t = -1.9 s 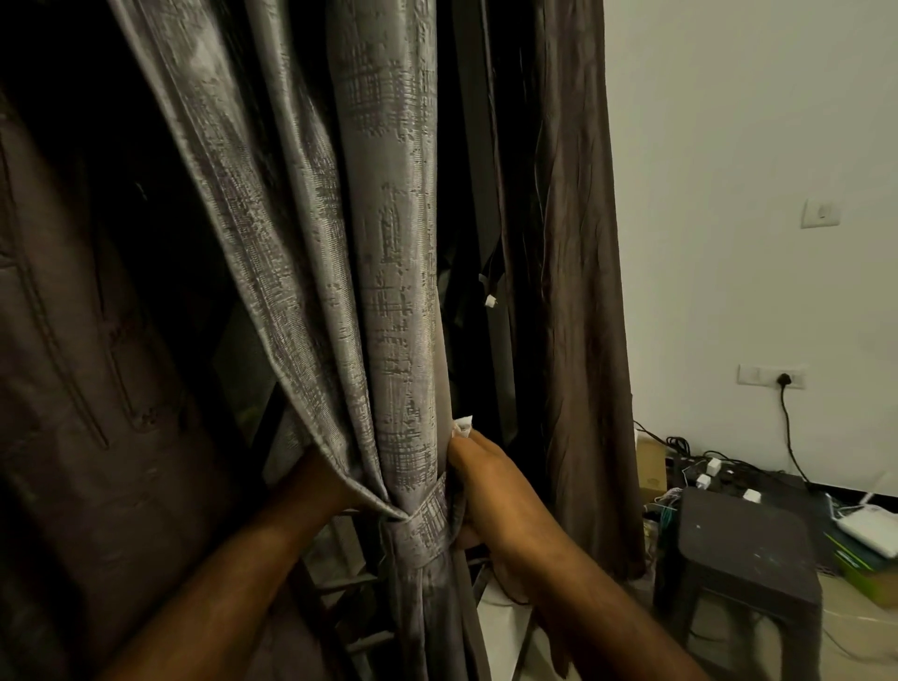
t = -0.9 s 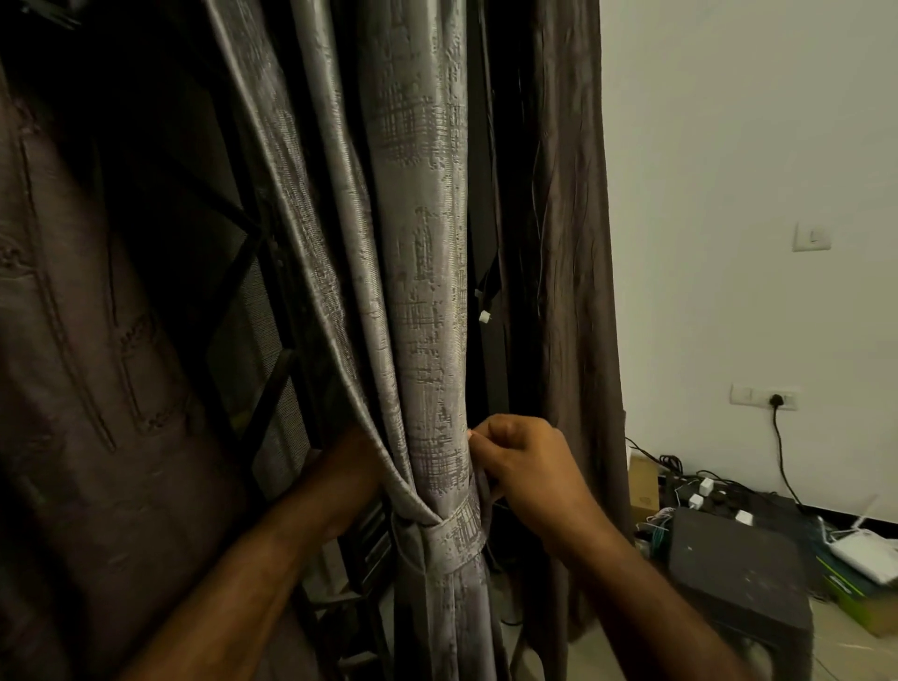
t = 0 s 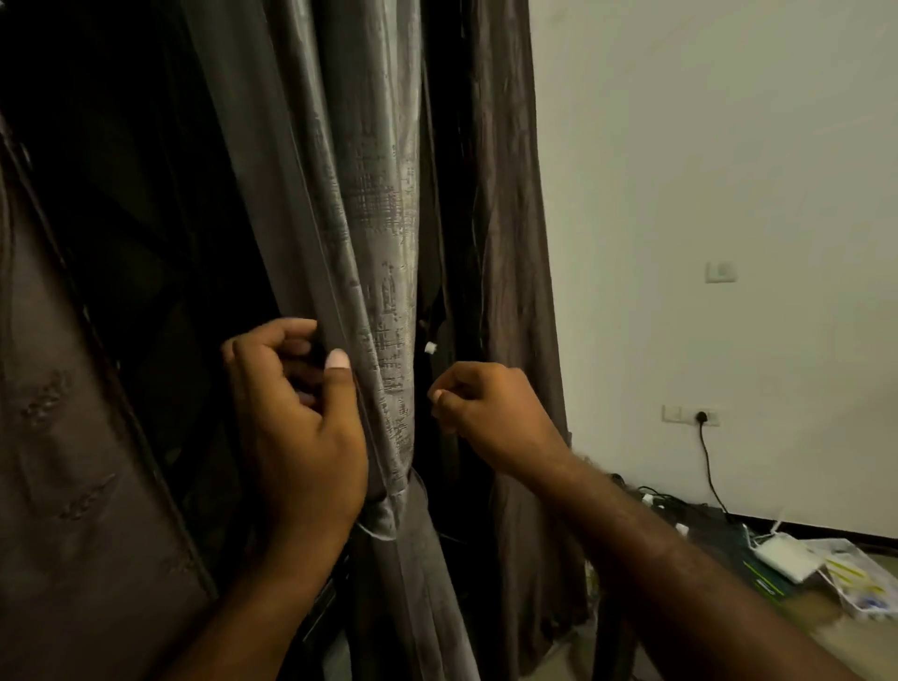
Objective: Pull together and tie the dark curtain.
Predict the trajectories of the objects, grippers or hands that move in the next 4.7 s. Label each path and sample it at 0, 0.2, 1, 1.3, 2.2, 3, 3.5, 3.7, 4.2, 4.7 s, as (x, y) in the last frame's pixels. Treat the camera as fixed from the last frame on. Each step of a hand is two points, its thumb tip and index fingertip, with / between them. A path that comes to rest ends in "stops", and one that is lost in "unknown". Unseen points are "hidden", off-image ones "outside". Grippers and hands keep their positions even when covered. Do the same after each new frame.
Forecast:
dark brown curtain: (512, 309) (512, 309) (512, 309) (512, 309) (504, 187) (510, 153) (452, 130) (403, 117) (490, 68) (506, 81)
left hand: (341, 350)/(318, 328) (404, 316)/(403, 296) (543, 213)/(505, 157) (483, 223)/(498, 158) (481, 194)/(471, 165) (468, 182)/(467, 150) (418, 157)/(416, 124) (386, 148)/(381, 114) (457, 151)/(447, 153) (433, 149)/(432, 162)
right hand: (437, 387)/(429, 395) (454, 343)/(445, 347) (584, 233)/(592, 221) (551, 216)/(568, 209) (512, 202)/(502, 199) (514, 164)/(508, 174) (444, 122)/(435, 112) (402, 103)/(388, 100) (465, 95)/(456, 109) (497, 103)/(487, 114)

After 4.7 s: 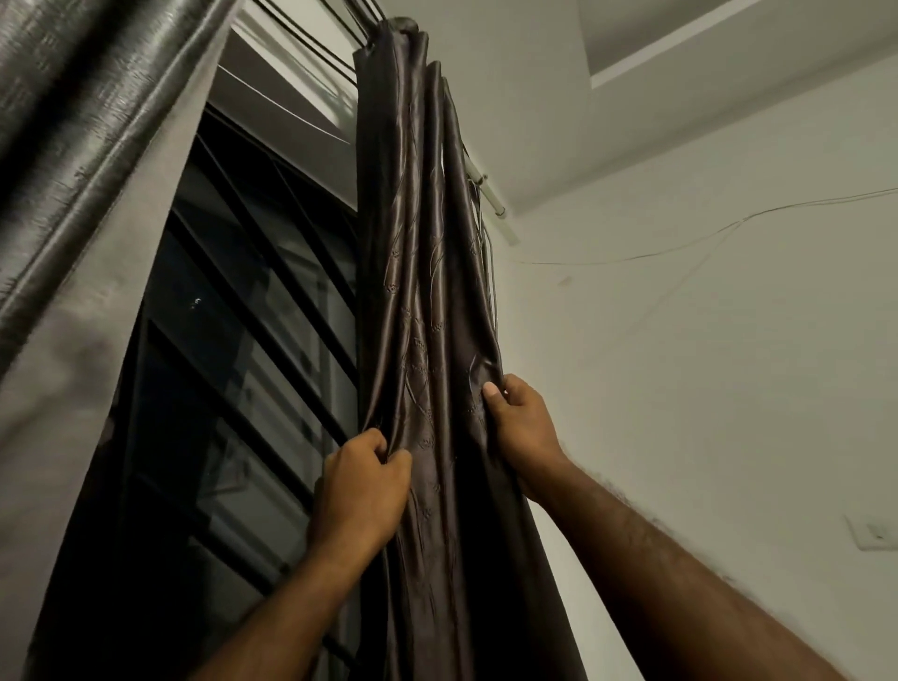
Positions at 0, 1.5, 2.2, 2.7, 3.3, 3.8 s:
dark brown curtain: (435, 400) (426, 393) (305, 430) (378, 536) (383, 572) (382, 550)
left hand: (395, 450)/(387, 472) (419, 455)/(417, 422) (335, 496)/(338, 392) (354, 665)/(311, 592) outside/(309, 679) outside/(365, 641)
right hand: (486, 381)/(476, 392) (454, 389)/(441, 367) (317, 365)/(320, 391) (419, 493)/(437, 419) (423, 608)/(402, 576) outside/(390, 598)

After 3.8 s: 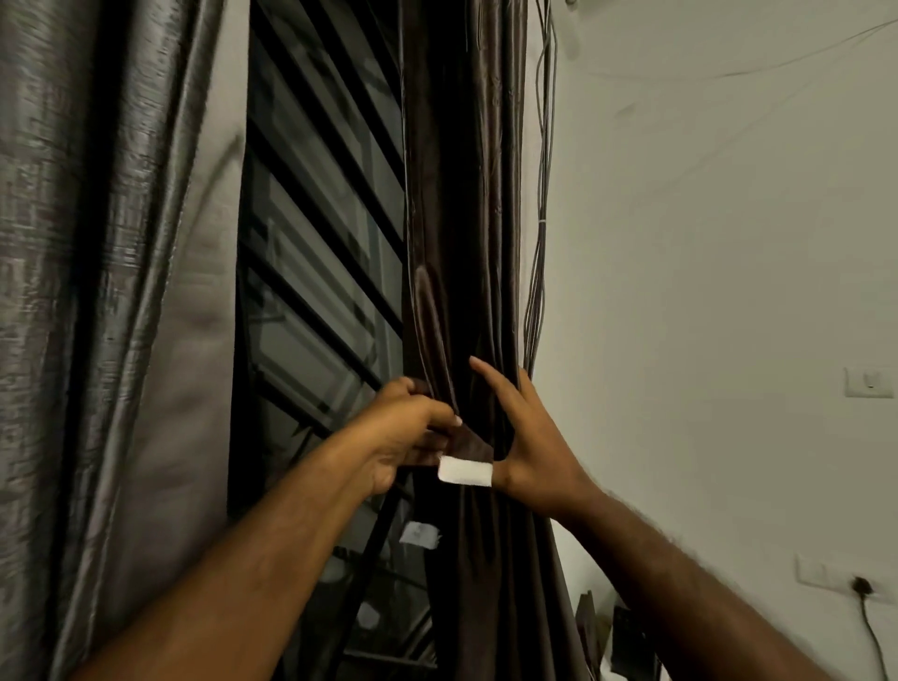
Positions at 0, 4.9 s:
dark brown tieback band: (456, 449) (476, 461)
right hand: (447, 466)/(468, 357) (518, 426)/(503, 435)

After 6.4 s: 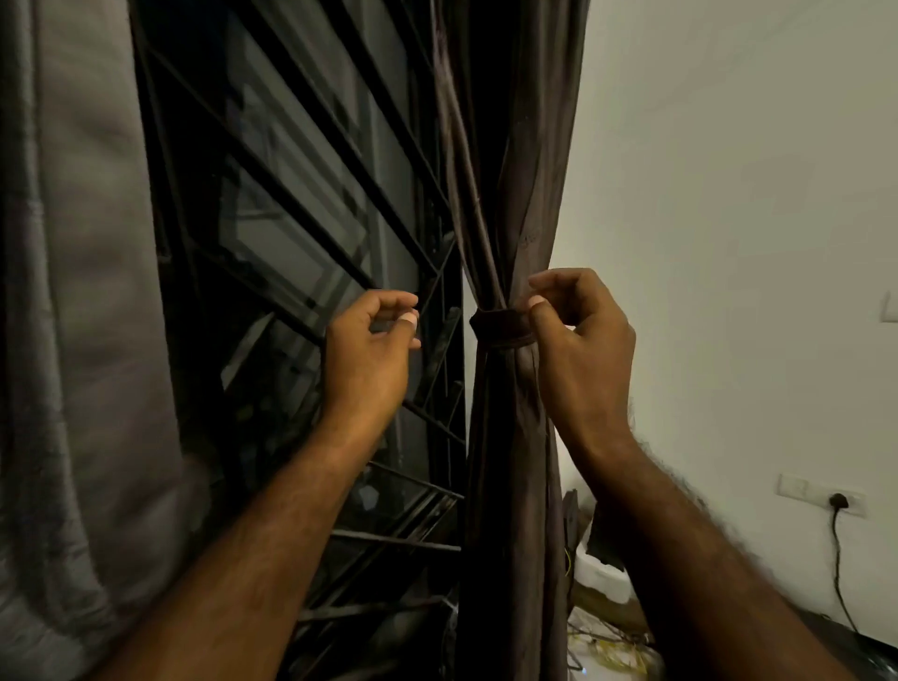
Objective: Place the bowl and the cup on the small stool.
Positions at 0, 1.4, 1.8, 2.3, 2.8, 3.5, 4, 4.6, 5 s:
small white bowl: hidden outside outside outside outside outside outside (736, 667) (736, 662)
left hand: (409, 312)/(420, 301) outside outside outside outside outside outside (712, 661)/(711, 678) (711, 649)/(704, 660)
right hand: (539, 295)/(532, 282) outside outside outside outside outside outside (757, 676)/(754, 674) (752, 647)/(764, 651)

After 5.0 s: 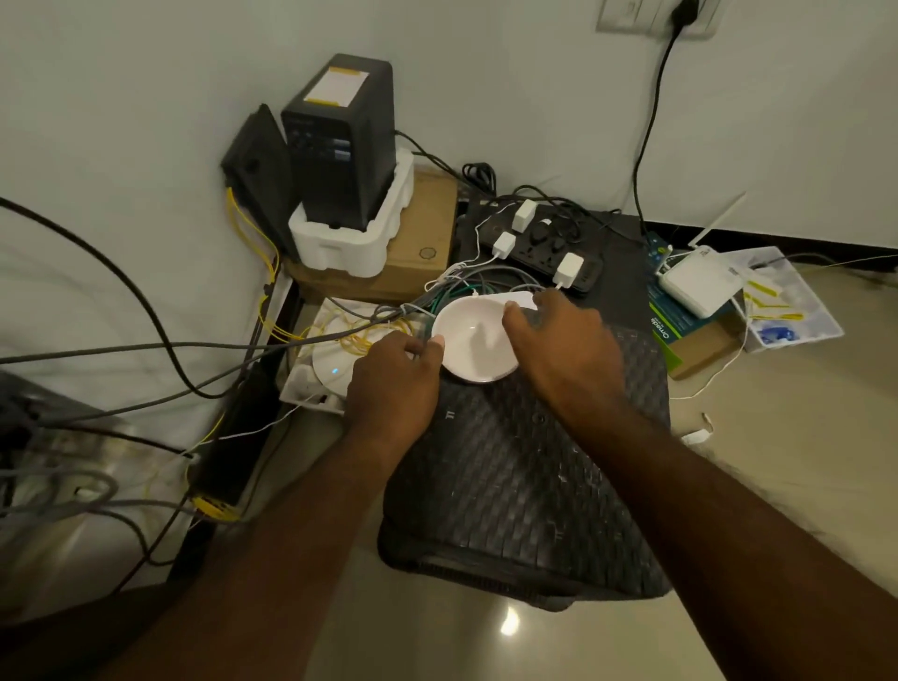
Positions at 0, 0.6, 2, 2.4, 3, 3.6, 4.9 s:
clear cut-glass cup: outside outside outside outside outside hidden (610, 449)
clear cut-glass cup: hidden hidden outside outside outside hidden (466, 430)

